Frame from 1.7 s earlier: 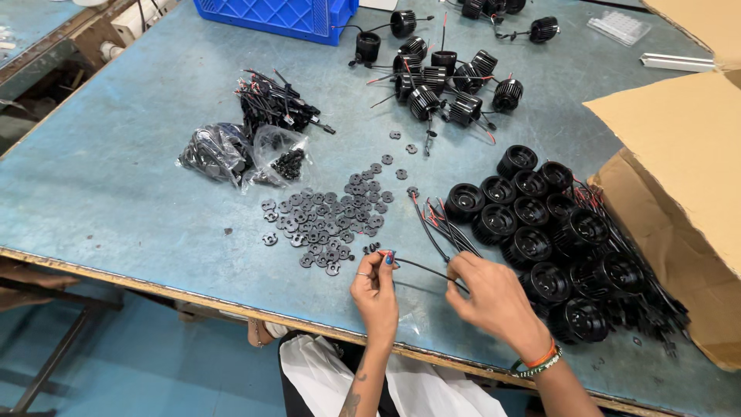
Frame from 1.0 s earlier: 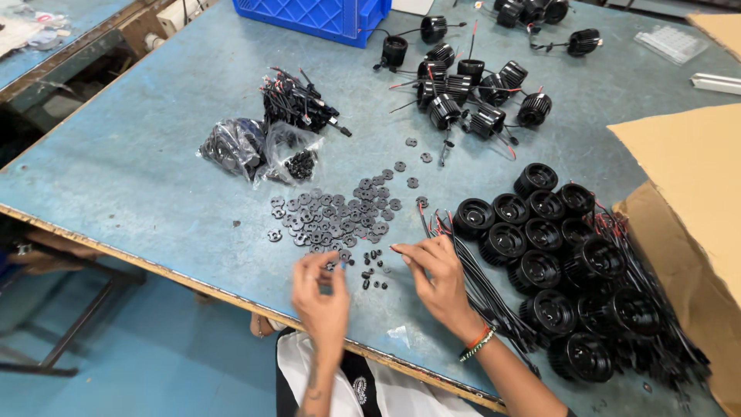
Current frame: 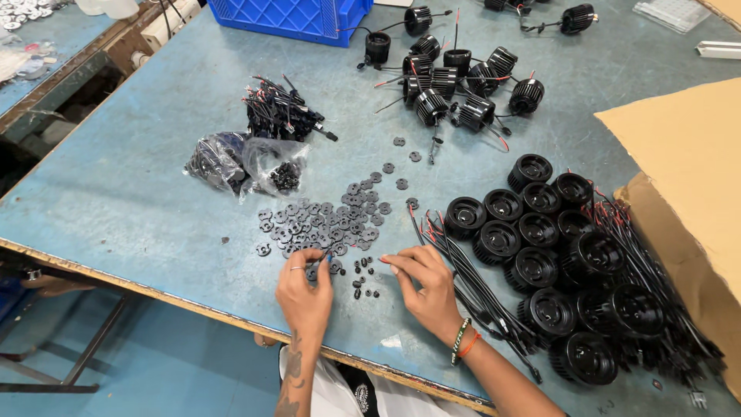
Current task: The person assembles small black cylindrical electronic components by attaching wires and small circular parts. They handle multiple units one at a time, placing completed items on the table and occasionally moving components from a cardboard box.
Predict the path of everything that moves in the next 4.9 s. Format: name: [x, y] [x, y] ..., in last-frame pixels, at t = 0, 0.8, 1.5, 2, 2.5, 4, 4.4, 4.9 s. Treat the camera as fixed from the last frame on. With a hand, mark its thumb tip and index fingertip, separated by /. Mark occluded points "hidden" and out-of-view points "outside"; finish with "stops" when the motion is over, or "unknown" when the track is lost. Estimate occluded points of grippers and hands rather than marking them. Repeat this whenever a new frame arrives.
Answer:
flat black notched disc: [313, 266] [384, 262] [388, 262] [386, 262] [389, 262] [384, 257] stops
left hand: [323, 262]/[318, 256] [385, 268]/[376, 257] [388, 268]/[380, 256] [386, 268]/[380, 257] [386, 268]/[382, 257] [379, 270]/[378, 256] [381, 274]/[380, 260] [379, 272]/[368, 255]
right hand: [396, 268]/[386, 258] [396, 269]/[394, 260] [398, 267]/[399, 259] [396, 273]/[398, 267] [399, 266]/[400, 260] [395, 266]/[390, 257] [398, 263]/[392, 252] [396, 271]/[396, 259]

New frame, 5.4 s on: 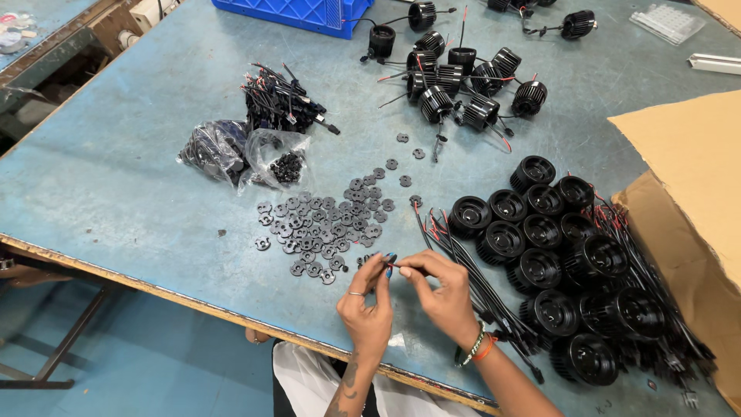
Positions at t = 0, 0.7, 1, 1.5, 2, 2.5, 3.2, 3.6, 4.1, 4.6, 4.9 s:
black cable with red wire tip: [428, 277] [434, 276] [427, 320] [425, 327] [436, 322] [441, 330] [435, 295] [430, 322] [426, 323] [418, 327] [402, 316]
flat black notched disc: [388, 262] [400, 271] [393, 270] [395, 271] [403, 268] [407, 268] [405, 264] [404, 262] [406, 267] [408, 272] [400, 281]
left hand: [385, 274]/[376, 253] [390, 279]/[369, 248] [389, 270]/[380, 251] [386, 258]/[387, 259] [396, 251]/[399, 258] [401, 253]/[399, 263] [387, 240]/[386, 253] [397, 245]/[395, 258] [399, 246]/[399, 259] [401, 249]/[400, 262] [386, 237]/[385, 250]
right hand: [406, 270]/[403, 264] [411, 266]/[400, 259] [403, 272]/[400, 265] [407, 271]/[402, 265] [415, 269]/[407, 264] [406, 276]/[412, 257] [410, 270]/[421, 267] [419, 264]/[411, 251] [416, 265]/[412, 262] [416, 272]/[410, 264] [407, 281]/[404, 281]

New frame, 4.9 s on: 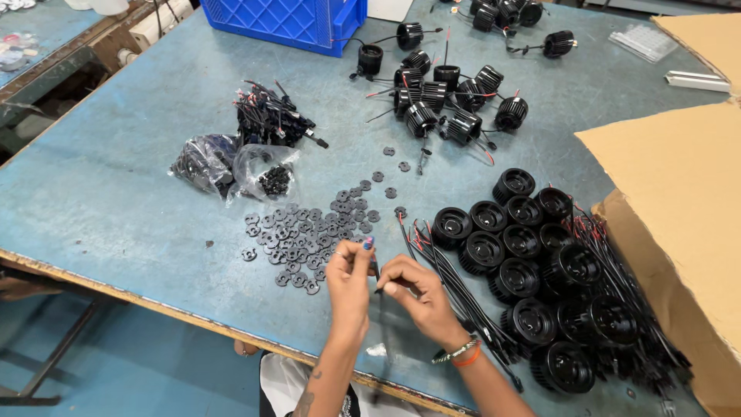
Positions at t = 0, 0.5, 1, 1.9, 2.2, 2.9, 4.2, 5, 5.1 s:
black cable with red wire tip: [383, 324] [397, 330] [417, 326] [426, 280] [414, 283] [410, 288] [401, 290] [401, 308] [401, 309]
flat black notched disc: [381, 290] [398, 312] [410, 315] hidden hidden hidden hidden hidden hidden
small black rubber grommet: hidden hidden hidden [375, 265] [378, 277] [382, 284] [374, 288] [373, 296] [373, 297]
left hand: [369, 247]/[369, 260] [371, 249]/[372, 259] [370, 257]/[371, 261] [369, 271]/[370, 263] [370, 285]/[371, 273] [375, 292]/[372, 281] [369, 288]/[365, 275] [357, 288]/[355, 298] [351, 286]/[352, 298]
right hand: [388, 290]/[385, 290] [386, 290]/[389, 269] [389, 286]/[384, 269] [400, 269]/[394, 264] [393, 277]/[393, 270] [389, 286]/[391, 283] [379, 294]/[380, 281] [375, 302]/[376, 290] [374, 303]/[379, 292]

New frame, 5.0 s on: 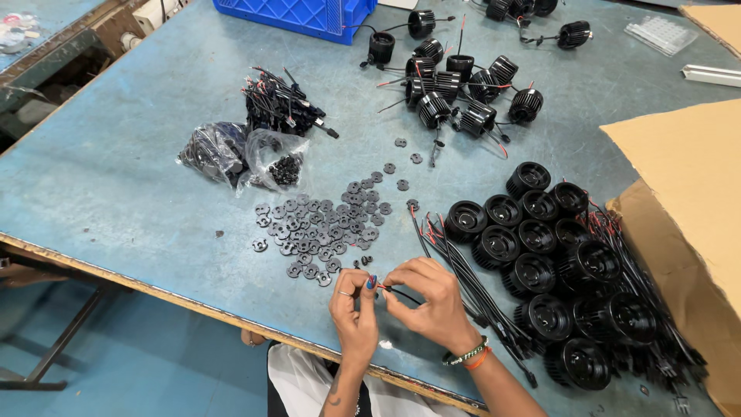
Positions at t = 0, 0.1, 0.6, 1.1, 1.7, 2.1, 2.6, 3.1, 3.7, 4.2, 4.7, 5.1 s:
black cable with red wire tip: [415, 301] [414, 302] [433, 310] [443, 292] [446, 298] stops
small black rubber grommet: [387, 288] [387, 289] [420, 305] hidden hidden hidden hidden hidden hidden hidden hidden hidden
black cable with red wire tip: hidden hidden hidden hidden hidden [482, 288] [489, 259] [421, 301] [403, 293] [399, 266] stops
left hand: [370, 280]/[368, 290] [363, 278]/[365, 290] [352, 275]/[355, 288] [341, 272]/[350, 272] [347, 271]/[355, 274] [353, 271]/[360, 276] [361, 273]/[367, 275] [365, 275]/[366, 260] [367, 277]/[374, 277] [303, 277]/[300, 267] [319, 284]/[311, 270] [323, 282]/[314, 267]
right hand: [389, 295]/[391, 283] [388, 295]/[393, 285] [420, 310]/[424, 299] [443, 281]/[448, 274] [459, 289]/[469, 289] [467, 283]/[478, 286] [489, 268]/[485, 246] [431, 315]/[419, 297] [378, 286]/[374, 267] [380, 263]/[378, 257] stops

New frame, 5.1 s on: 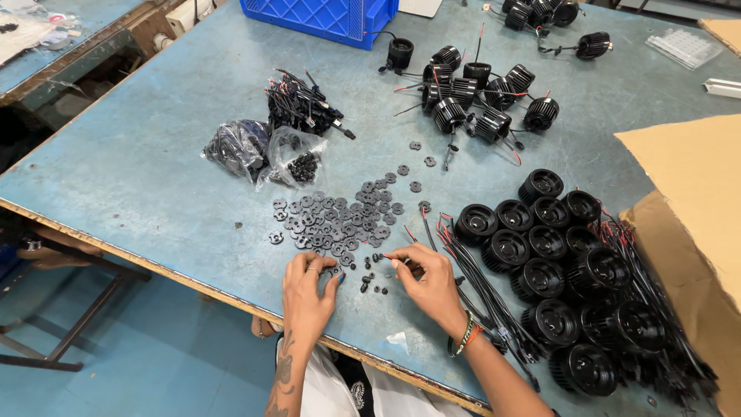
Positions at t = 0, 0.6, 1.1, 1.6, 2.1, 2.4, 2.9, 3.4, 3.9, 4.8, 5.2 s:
flat black notched disc: [333, 271] [356, 255] [383, 260] [379, 258] [384, 260] [386, 260] [383, 260] [383, 260] [378, 262] [388, 266] [385, 267]
left hand: [338, 278]/[330, 262] [356, 259]/[350, 255] [383, 265]/[374, 252] [379, 265]/[372, 252] [381, 265]/[379, 253] [383, 267]/[381, 254] [381, 267]/[379, 254] [378, 265]/[378, 253] [373, 265]/[372, 254] [386, 274]/[387, 263] [380, 270]/[382, 260]

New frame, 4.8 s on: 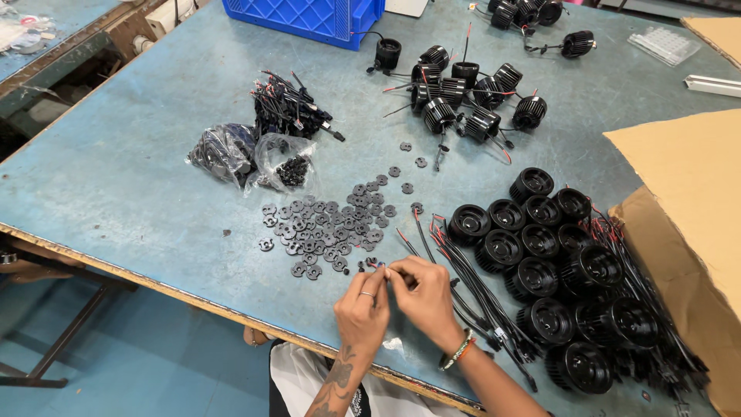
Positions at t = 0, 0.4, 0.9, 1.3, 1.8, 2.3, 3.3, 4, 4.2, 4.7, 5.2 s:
black cable with red wire tip: [409, 280] [410, 278] [409, 274] [402, 279] [397, 289] [390, 297] [402, 319] [393, 269] [412, 266] [413, 264] [419, 264]
flat black notched disc: [383, 270] [380, 271] [383, 266] [376, 277] [378, 276] [376, 287] hidden hidden hidden hidden hidden
small black rubber grommet: hidden hidden hidden hidden hidden hidden [377, 296] [377, 296] [377, 296] [378, 294] [375, 277]
left hand: [381, 279]/[382, 267] [375, 274]/[377, 264] [377, 276]/[371, 257] [368, 269]/[369, 261] [369, 270]/[371, 266] [367, 268]/[368, 273] [336, 262]/[341, 271] [359, 267]/[360, 256] [354, 267]/[354, 256] [379, 304]/[375, 292] [370, 283]/[372, 274]
right hand: [389, 272]/[390, 271] [388, 274]/[389, 271] [389, 268]/[383, 257] [381, 277]/[377, 268] [379, 282]/[381, 270] [373, 290]/[377, 277] [418, 356]/[423, 346] [370, 268]/[362, 250] [389, 262]/[383, 255] [392, 262]/[393, 255] [395, 262]/[396, 257]

